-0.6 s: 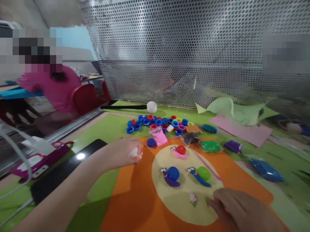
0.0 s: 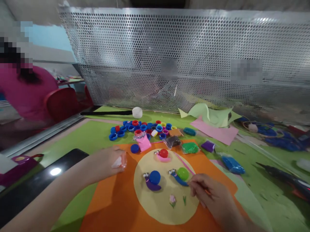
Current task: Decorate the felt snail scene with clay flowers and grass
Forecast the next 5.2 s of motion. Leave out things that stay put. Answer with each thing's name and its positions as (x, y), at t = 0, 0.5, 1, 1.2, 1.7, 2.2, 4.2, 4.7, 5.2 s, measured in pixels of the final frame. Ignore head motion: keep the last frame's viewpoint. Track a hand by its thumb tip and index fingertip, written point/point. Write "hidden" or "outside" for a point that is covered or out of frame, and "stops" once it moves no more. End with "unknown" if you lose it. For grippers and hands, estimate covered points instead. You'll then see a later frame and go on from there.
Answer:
bag of white clay: (119, 162) (118, 164) (119, 164) (120, 163) (121, 163) (128, 161) (124, 160) stops
left hand: (121, 164)/(126, 156) (122, 163)/(126, 154) (122, 165)/(126, 154) (123, 165)/(126, 155) (124, 165)/(127, 157) (132, 164)/(138, 150) unknown
right hand: (191, 182)/(191, 191) (190, 178)/(183, 178) (189, 176)/(179, 176) (189, 178)/(179, 178) (187, 184)/(186, 189) (187, 187)/(190, 197) (190, 176)/(190, 180) (189, 179)/(191, 183) (189, 181)/(183, 175)

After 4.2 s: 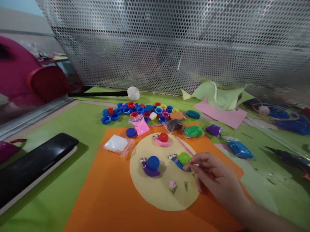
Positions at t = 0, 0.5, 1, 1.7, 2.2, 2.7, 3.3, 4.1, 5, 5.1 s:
right hand: (192, 162)/(191, 166) (191, 166)/(192, 169) (190, 168)/(183, 162) (184, 165)/(179, 144) (173, 148)/(167, 136) (193, 131)/(184, 130) (193, 137)/(188, 125) (195, 138)/(189, 127) (144, 138)/(136, 136) (131, 135)/(126, 134)

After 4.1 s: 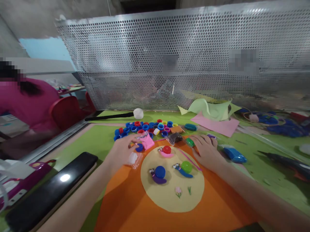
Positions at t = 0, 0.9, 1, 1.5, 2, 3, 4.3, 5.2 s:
blue bottle cap: (139, 148) (139, 148) (139, 148) (142, 138) (155, 147) (156, 149) (136, 148) (136, 148)
bag of green clay: (190, 142) (190, 142) (190, 142) (190, 142) (190, 142) (190, 142) (193, 140) (170, 158)
left hand: (138, 144)/(142, 135) (134, 137)/(134, 132) (133, 137)/(133, 133) (129, 132)/(127, 120) (150, 153)/(153, 138) (153, 156)/(148, 132) (135, 144)/(136, 142) (155, 156)/(160, 145)
right hand: (195, 148)/(189, 139) (152, 150)/(146, 149) (142, 148)/(137, 149) (138, 136)/(136, 135) (154, 142)/(152, 146) (157, 142)/(156, 149) (199, 144)/(190, 135) (176, 164)/(164, 150)

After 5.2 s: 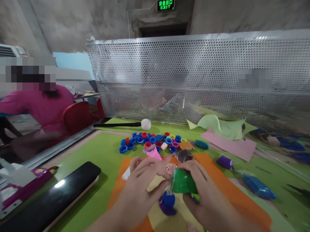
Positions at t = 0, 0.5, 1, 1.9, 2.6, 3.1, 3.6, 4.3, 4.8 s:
bag of green clay: (184, 181) (182, 183) (182, 185) (182, 188) (209, 152) (206, 154) (205, 160) stops
left hand: (167, 178)/(174, 165) (167, 173)/(156, 141) (166, 177)/(157, 148) (166, 184)/(169, 177) (169, 172)/(168, 165) (166, 171)/(164, 163) (170, 188)/(161, 159) (169, 184)/(163, 160) (170, 185)/(161, 156)
right hand: (190, 190)/(178, 171) (188, 192)/(176, 173) (185, 189)/(175, 174) (185, 186)/(177, 174) (208, 157)/(206, 147) (201, 153)/(202, 148) (199, 160)/(201, 154) (204, 167)/(196, 151) (195, 170)/(189, 156)

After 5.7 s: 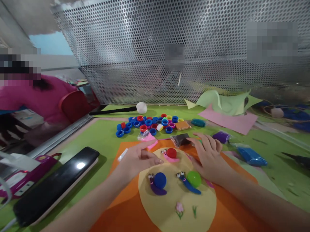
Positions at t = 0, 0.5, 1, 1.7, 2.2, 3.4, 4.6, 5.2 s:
left hand: (162, 160)/(154, 141) (164, 152)/(164, 149) (154, 155)/(163, 142) (166, 171)/(169, 142) (166, 172)/(177, 164) (161, 166)/(168, 148) (160, 165)/(168, 151) (156, 166)/(167, 153)
right hand: (191, 153)/(189, 141) (194, 151)/(190, 141) (180, 165)/(182, 164) (182, 171)/(183, 177) (181, 177)/(179, 183) (186, 175)/(175, 166) (182, 183)/(169, 163) (178, 184)/(166, 166)

